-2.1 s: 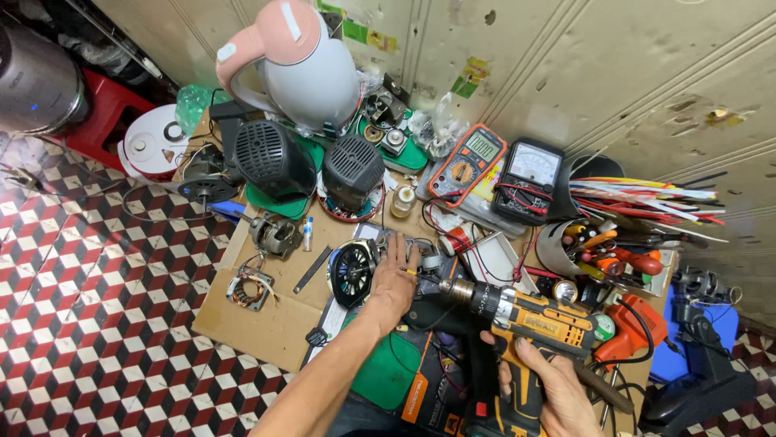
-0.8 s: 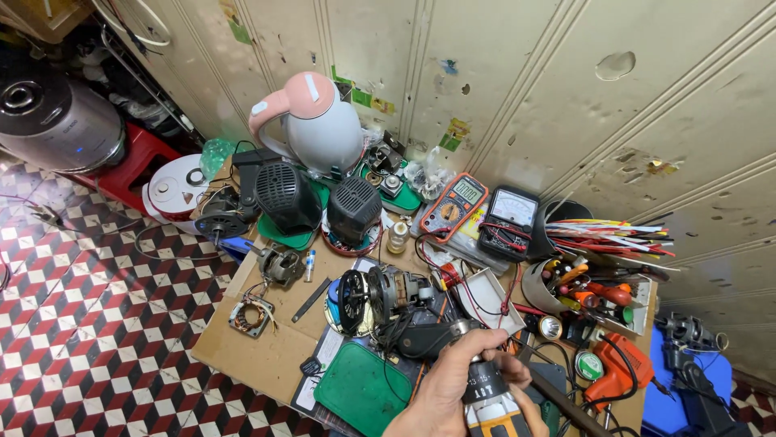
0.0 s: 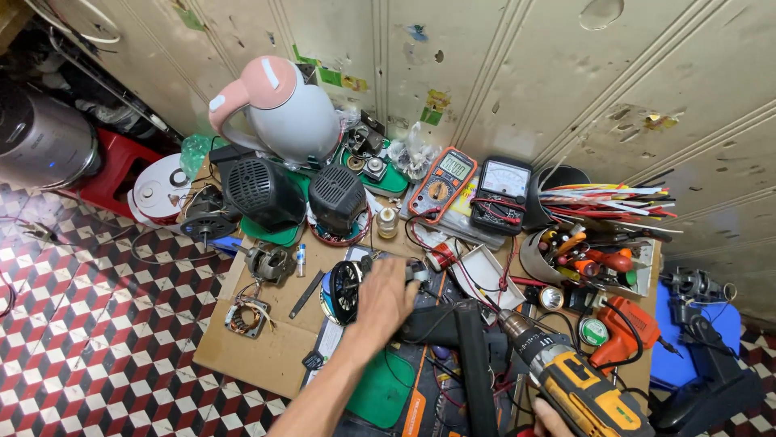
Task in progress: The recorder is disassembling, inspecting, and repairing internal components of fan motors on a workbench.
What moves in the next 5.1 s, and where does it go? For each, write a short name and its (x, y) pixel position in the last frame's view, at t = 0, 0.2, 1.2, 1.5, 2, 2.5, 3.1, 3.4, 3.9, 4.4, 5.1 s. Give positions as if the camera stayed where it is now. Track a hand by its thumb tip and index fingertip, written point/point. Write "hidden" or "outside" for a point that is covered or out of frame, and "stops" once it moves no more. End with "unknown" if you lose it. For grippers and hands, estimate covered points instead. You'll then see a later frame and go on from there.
yellow and black cordless drill: (559, 393) (570, 391) (486, 313) (478, 307) stops
fan motor assembly with black stand: (394, 289) (388, 286) (374, 297) stops
left hand: (419, 289)/(409, 266) (391, 295)/(393, 258) (368, 321)/(364, 276) stops

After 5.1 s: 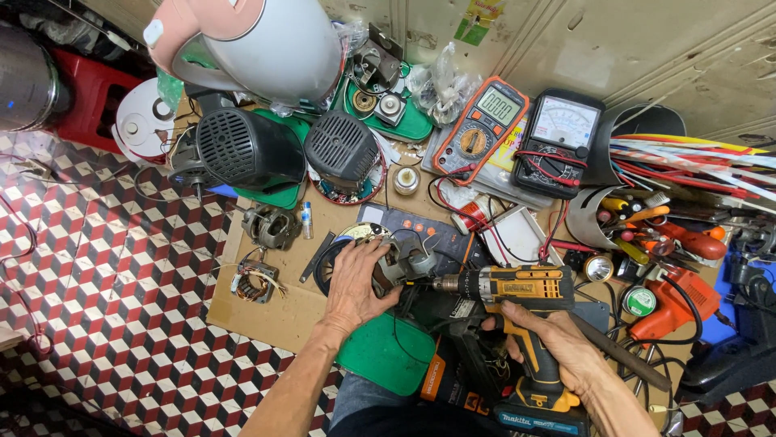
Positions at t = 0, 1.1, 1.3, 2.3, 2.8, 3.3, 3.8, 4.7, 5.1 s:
yellow and black cordless drill: (526, 289) (527, 271) stops
right hand: (506, 304)/(494, 309) (506, 289)/(497, 298) (504, 290)/(494, 315) (506, 290)/(500, 301) (504, 292)/(499, 300) (507, 292)/(494, 297) stops

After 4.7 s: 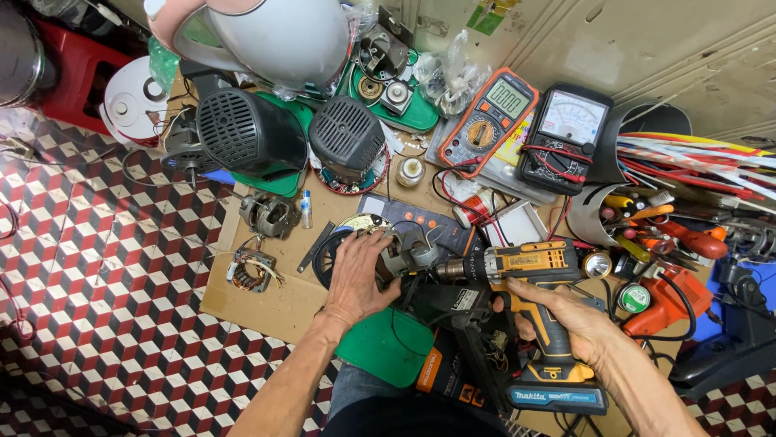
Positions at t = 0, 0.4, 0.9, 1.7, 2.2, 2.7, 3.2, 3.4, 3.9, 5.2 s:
yellow and black cordless drill: (530, 265) (532, 267) (532, 268) (533, 266) (533, 269) (652, 380) (615, 388) (601, 363) (597, 385) (597, 385)
left hand: (397, 283)/(388, 236) (396, 283)/(388, 236) (396, 280)/(388, 236) (398, 280)/(388, 237) (397, 280)/(388, 236) (404, 275)/(393, 233) (409, 274)/(399, 230) (396, 283)/(390, 230) (390, 283)/(392, 235) (380, 276)/(385, 228)
right hand: (513, 283)/(503, 292) (514, 283)/(506, 294) (514, 283)/(506, 297) (515, 282)/(506, 293) (514, 285)/(505, 295) (624, 382)/(592, 369) (590, 387)/(573, 370) (583, 369)/(566, 353) (422, 298)/(426, 289) (404, 261)/(398, 263)

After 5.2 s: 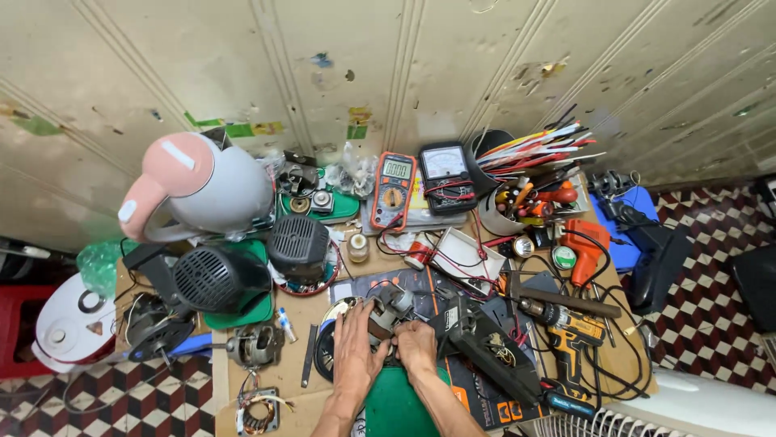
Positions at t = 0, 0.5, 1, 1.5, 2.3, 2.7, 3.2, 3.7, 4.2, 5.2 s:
left hand: (386, 343)/(371, 301) (385, 340)/(370, 299) (390, 339)/(372, 297) (391, 336)/(370, 294) (391, 336)/(370, 292) (393, 337)/(372, 293) (393, 343)/(371, 297) (401, 341)/(367, 296) (400, 338)/(367, 297) (352, 355)/(362, 339)
right hand: (398, 326)/(394, 332) (403, 320)/(398, 323) (401, 321)/(398, 328) (403, 317)/(401, 323) (403, 319)/(401, 323) (407, 316)/(405, 321) (407, 289)/(421, 270) (404, 310)/(399, 295) (404, 305)/(399, 292) (404, 366)/(395, 339)

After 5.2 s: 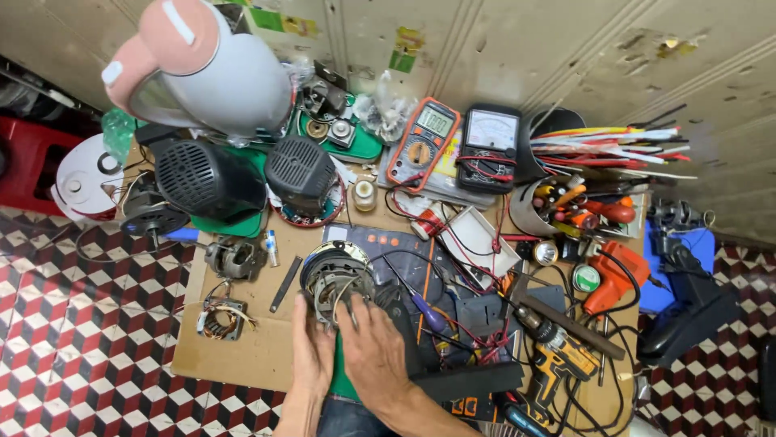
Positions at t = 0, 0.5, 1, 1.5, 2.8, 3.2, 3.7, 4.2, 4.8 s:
yellow and black cordless drill: (565, 352) (565, 352) (562, 345) (653, 397) (477, 346) (475, 338) (472, 328) (468, 324) (474, 337)
fan motor assembly with black stand: (338, 288) (333, 297) (330, 300) (326, 302) (325, 311) stops
left hand: (299, 301)/(320, 287) (333, 319)/(321, 312) (329, 318)/(332, 322) (320, 325)/(339, 324) (311, 337)/(340, 337) (311, 337)/(344, 338) (309, 336)/(345, 338) (309, 337)/(343, 338) (310, 341)/(338, 345)
right hand: (345, 333)/(343, 303) (499, 341)/(498, 326) (534, 367)/(542, 363) (638, 408)/(617, 393) (463, 367)/(457, 385) (461, 359)/(454, 379) (462, 359)/(456, 363) (458, 341)/(454, 356) (462, 372)/(462, 380)

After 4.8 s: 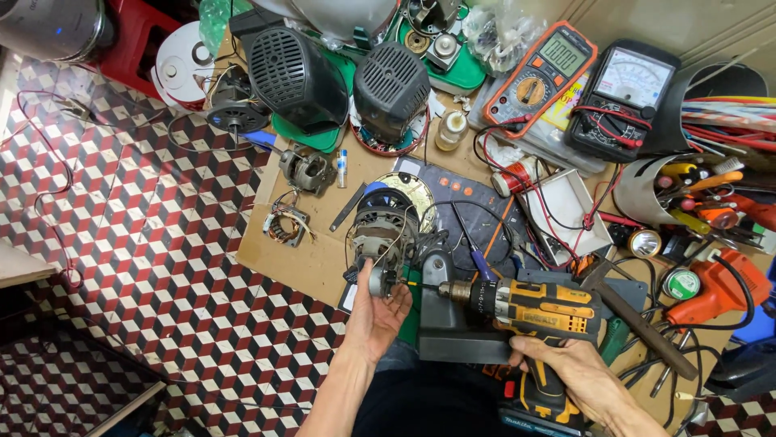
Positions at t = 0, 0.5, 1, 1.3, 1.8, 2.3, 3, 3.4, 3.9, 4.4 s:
yellow and black cordless drill: (543, 311) (533, 306) (529, 303) (529, 306) (531, 303) (531, 314) (608, 379) (663, 396) (622, 412) (622, 412)
left hand: (366, 264)/(392, 276) (366, 264)/(394, 274) (365, 264)/(394, 275) (366, 264)/(392, 273) (367, 263)/(394, 273) (365, 263)/(394, 267) (400, 283)/(402, 276) (403, 278)/(395, 267) (376, 280)/(393, 269) (376, 264)/(394, 268)
right hand: (519, 341)/(515, 348) (526, 323)/(510, 329) (523, 332)/(505, 327) (523, 333)/(505, 325) (526, 330)/(507, 322) (527, 334)/(509, 325) (577, 364)/(560, 350) (625, 375)/(618, 353) (619, 347)/(633, 342) (408, 273)/(415, 272)

